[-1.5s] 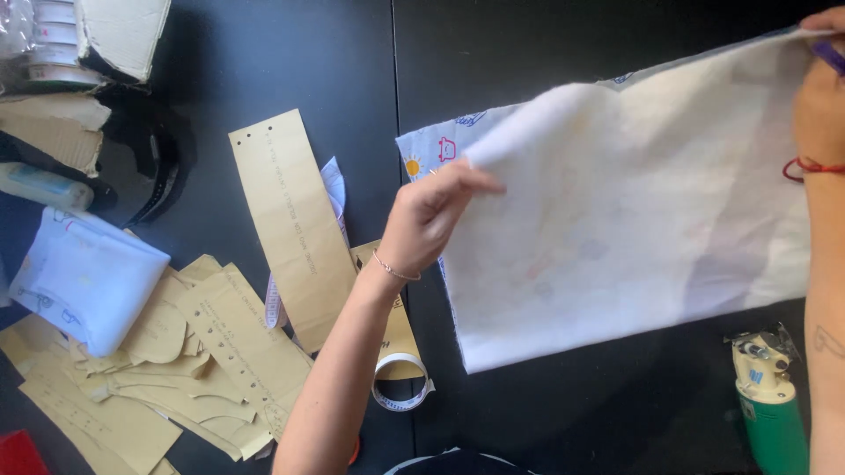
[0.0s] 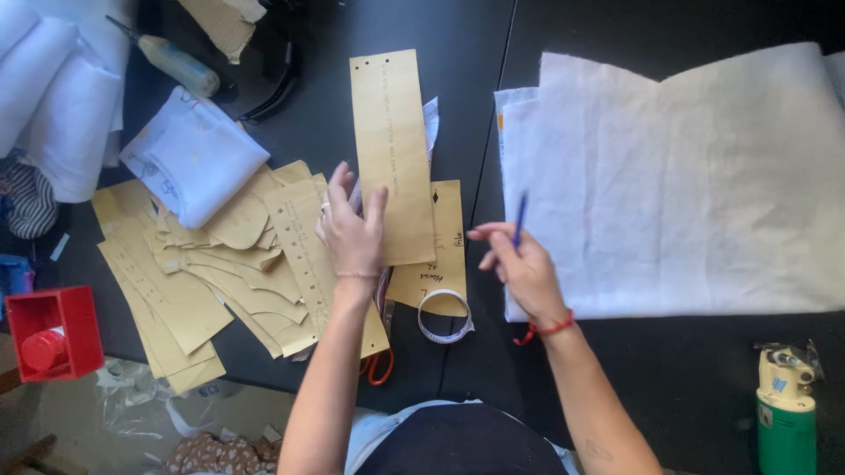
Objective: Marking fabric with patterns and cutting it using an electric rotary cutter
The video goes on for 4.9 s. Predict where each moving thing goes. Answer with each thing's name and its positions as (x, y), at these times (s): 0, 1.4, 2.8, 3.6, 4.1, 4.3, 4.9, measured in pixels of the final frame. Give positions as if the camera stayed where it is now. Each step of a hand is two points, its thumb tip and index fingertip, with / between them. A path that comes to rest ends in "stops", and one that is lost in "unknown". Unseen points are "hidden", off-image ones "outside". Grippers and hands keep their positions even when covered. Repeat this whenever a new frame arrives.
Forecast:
blue and white pen: (520, 220) (582, 266) (587, 108) (619, 145) (606, 411) (648, 418) (532, 385)
long rectangular paper pattern: (392, 158) (541, 212) (542, 218) (545, 222) (544, 224) (535, 224) (540, 211)
left hand: (383, 187)/(343, 165) (514, 249)/(537, 231) (538, 188)/(555, 139) (553, 190)/(563, 133) (541, 189)/(558, 139) (521, 241)/(546, 222) (203, 357)/(175, 353)
right hand: (496, 231)/(478, 231) (561, 278)/(578, 263) (581, 97)/(563, 103) (611, 135)/(606, 126) (597, 394)/(590, 387) (648, 398)/(627, 405) (511, 366)/(511, 390)

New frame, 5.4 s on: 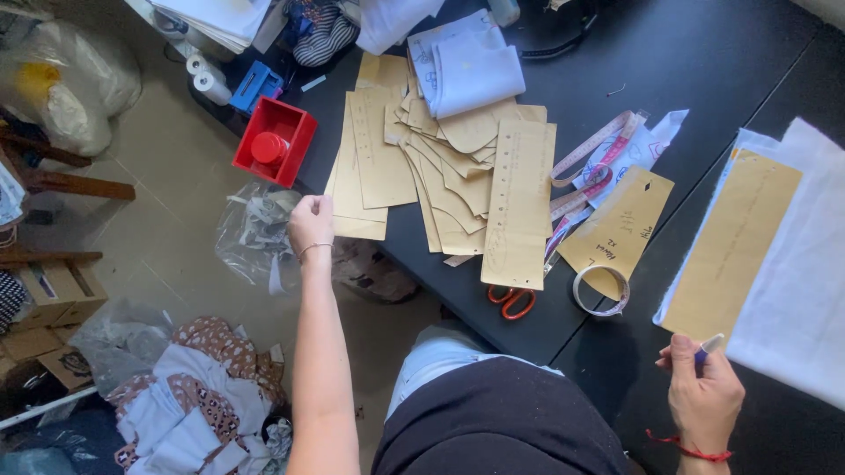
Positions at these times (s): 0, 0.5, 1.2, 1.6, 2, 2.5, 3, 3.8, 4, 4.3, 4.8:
blue and white pen: (701, 352) (646, 337) (815, 406) (816, 386) (826, 301) (825, 298) outside outside outside outside outside
long paper pattern with tape patch: (343, 185) (305, 98) (742, 395) (784, 367) (827, 285) (815, 268) (819, 260) (798, 287) (797, 289) (800, 293) (804, 290)
left hand: (325, 200)/(329, 207) (249, 187)/(254, 186) (740, 409)/(739, 376) (748, 364)/(754, 348) (776, 294)/(816, 251) (740, 299)/(774, 288) (776, 315)/(817, 287) (793, 285)/outside (791, 286)/outside (803, 267)/outside (796, 284)/outside
right hand: (680, 334)/(666, 355) (643, 319)/(615, 322) (779, 371)/(799, 355) (809, 376)/(816, 370) (833, 307)/outside (826, 292)/outside outside outside outside outside outside/(839, 473)

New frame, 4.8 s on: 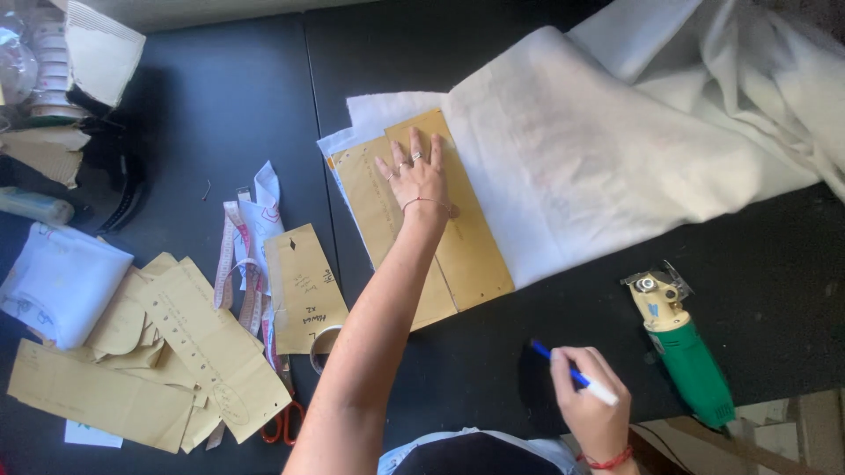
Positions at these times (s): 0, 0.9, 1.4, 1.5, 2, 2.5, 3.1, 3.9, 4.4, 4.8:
blue and white pen: (574, 373) (592, 323) stops
long rectangular paper pattern: (379, 224) (376, 247) (500, 321) (533, 354) outside outside hidden hidden hidden hidden
long paper pattern with tape patch: (456, 218) (424, 241) (513, 313) (551, 352) outside outside outside hidden hidden hidden
green electric rotary cutter: (680, 346) (680, 346) (680, 346) (680, 346) (680, 346) (680, 346) (680, 346) (611, 405) (517, 387) (505, 362)
left hand: (449, 217)/(434, 137) (366, 257)/(375, 251) (496, 346)/(476, 302) (538, 395)/(523, 339) outside outside outside (433, 364)/(436, 347) (442, 342)/(438, 332) (436, 341)/(435, 335)
right hand: (556, 354)/(553, 357) (432, 321)/(415, 299) (532, 391)/(550, 366) (568, 416)/(577, 398) outside outside outside (587, 415)/(589, 414) (474, 408)/(514, 378) (456, 377)/(498, 355)

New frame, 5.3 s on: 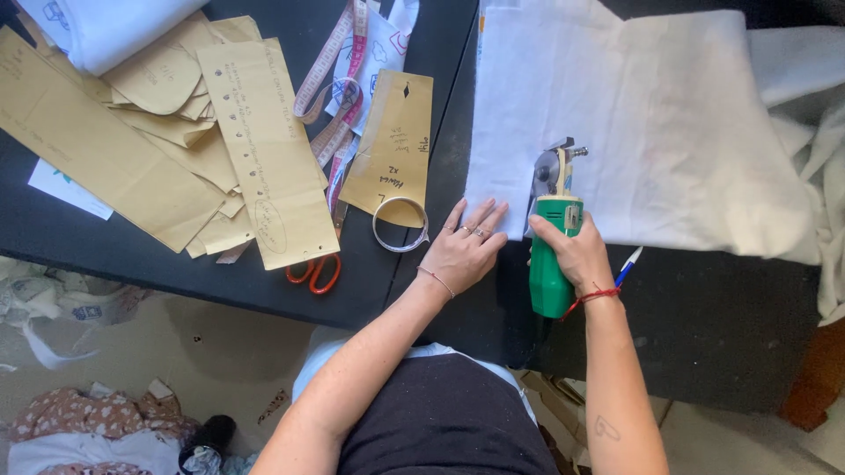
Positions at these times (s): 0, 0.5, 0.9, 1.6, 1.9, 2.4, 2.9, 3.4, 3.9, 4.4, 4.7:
green electric rotary cutter: (554, 227) (568, 145) (578, 76) (626, 127) (619, 324) (603, 308) (613, 258) (625, 197) (639, 125) (646, 65) (645, 44)
left hand: (499, 243)/(502, 238) (497, 241)/(500, 234) (497, 240)/(502, 234) (500, 242)/(503, 234) (515, 241)/(527, 242) (552, 262)/(574, 232) (551, 261)/(573, 231) (550, 264)/(573, 232) (552, 261)/(572, 231) (551, 251)/(568, 228) (515, 212)/(525, 194)
right hand: (518, 218)/(551, 217) (520, 136)/(555, 140) (526, 60)/(560, 69) (580, 152)/(610, 117) (598, 332)/(614, 312) (578, 311)/(597, 299) (572, 260)/(596, 250) (591, 199)/(610, 190) (595, 135)/(614, 131) (606, 76)/(623, 75) (611, 53)/(632, 48)

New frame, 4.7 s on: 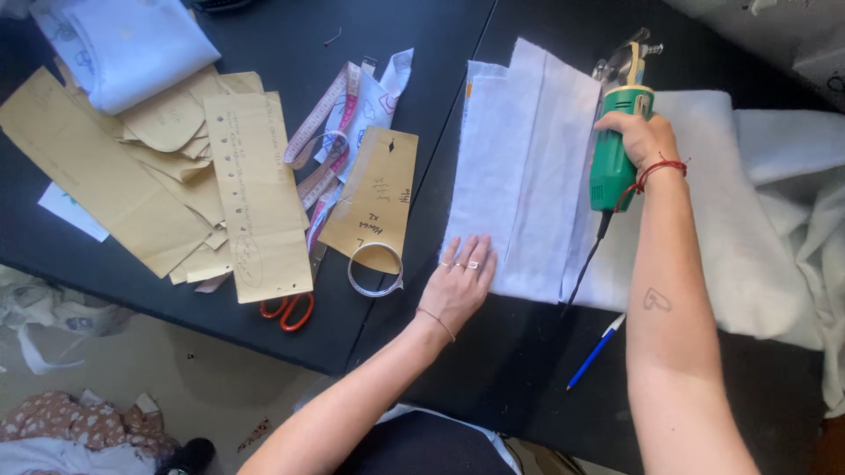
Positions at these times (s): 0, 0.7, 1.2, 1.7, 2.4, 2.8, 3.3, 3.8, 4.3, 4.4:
green electric rotary cutter: (621, 121) (539, 389) (487, 404) (475, 378) (457, 347) (452, 336) (444, 317) (536, 409) (509, 396) (515, 385)
white fabric strip with orange spot: (488, 172) (372, 340) (351, 350) (348, 348) (343, 347) (344, 346) (344, 345) (353, 356) stops
small white fabric scrap: hidden hidden hidden hidden hidden hidden hidden (452, 312) (133, 361) (37, 347)
left hand: (485, 270)/(496, 254) (289, 413)/(298, 407) (408, 348)/(410, 348) (413, 346)/(415, 341) (412, 348)/(413, 337) (413, 347)/(415, 336) (414, 349)/(415, 338) (438, 307)/(419, 278) (114, 366)/(107, 379) (18, 351)/(11, 370)
right hand: (583, 129)/(608, 124) (522, 408)/(532, 371) (468, 420)/(489, 388) (445, 394)/(478, 361) (426, 367)/(461, 332) (422, 356)/(458, 321) (422, 343)/(450, 304) (506, 419)/(532, 393) (482, 398)/(511, 372) (487, 396)/(506, 373)

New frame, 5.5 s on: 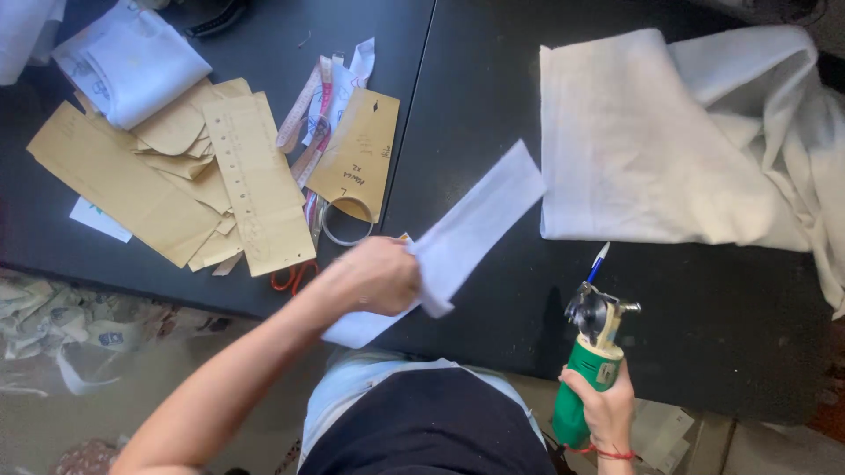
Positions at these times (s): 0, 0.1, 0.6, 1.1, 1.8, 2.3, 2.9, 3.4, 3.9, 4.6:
green electric rotary cutter: (590, 363) (578, 354) (532, 299) (526, 279) (518, 244) (515, 221) (649, 335) (638, 334) hidden hidden
plain white fabric strip: (475, 227) (434, 235) (405, 236) (403, 234) (395, 235) (397, 234) (399, 242) (399, 242) (367, 245) (318, 250)
small white fabric scrap: hidden hidden hidden hidden hidden hidden (522, 215) (364, 314) (50, 321) hidden
left hand: (408, 286)/(397, 290) (342, 273)/(347, 279) (487, 239)/(477, 195) (486, 239)/(477, 193) (486, 239)/(476, 191) (488, 238)/(478, 192) (515, 223)/(504, 207) (369, 322)/(347, 315) (45, 326)/(34, 334) outside
right hand: (565, 370)/(590, 352) (556, 361)/(577, 342) (509, 306)/(536, 291) (501, 287)/(531, 277) (493, 249)/(523, 240) (490, 233)/(523, 213) (616, 341)/(670, 332) (587, 287)/(609, 267) unknown

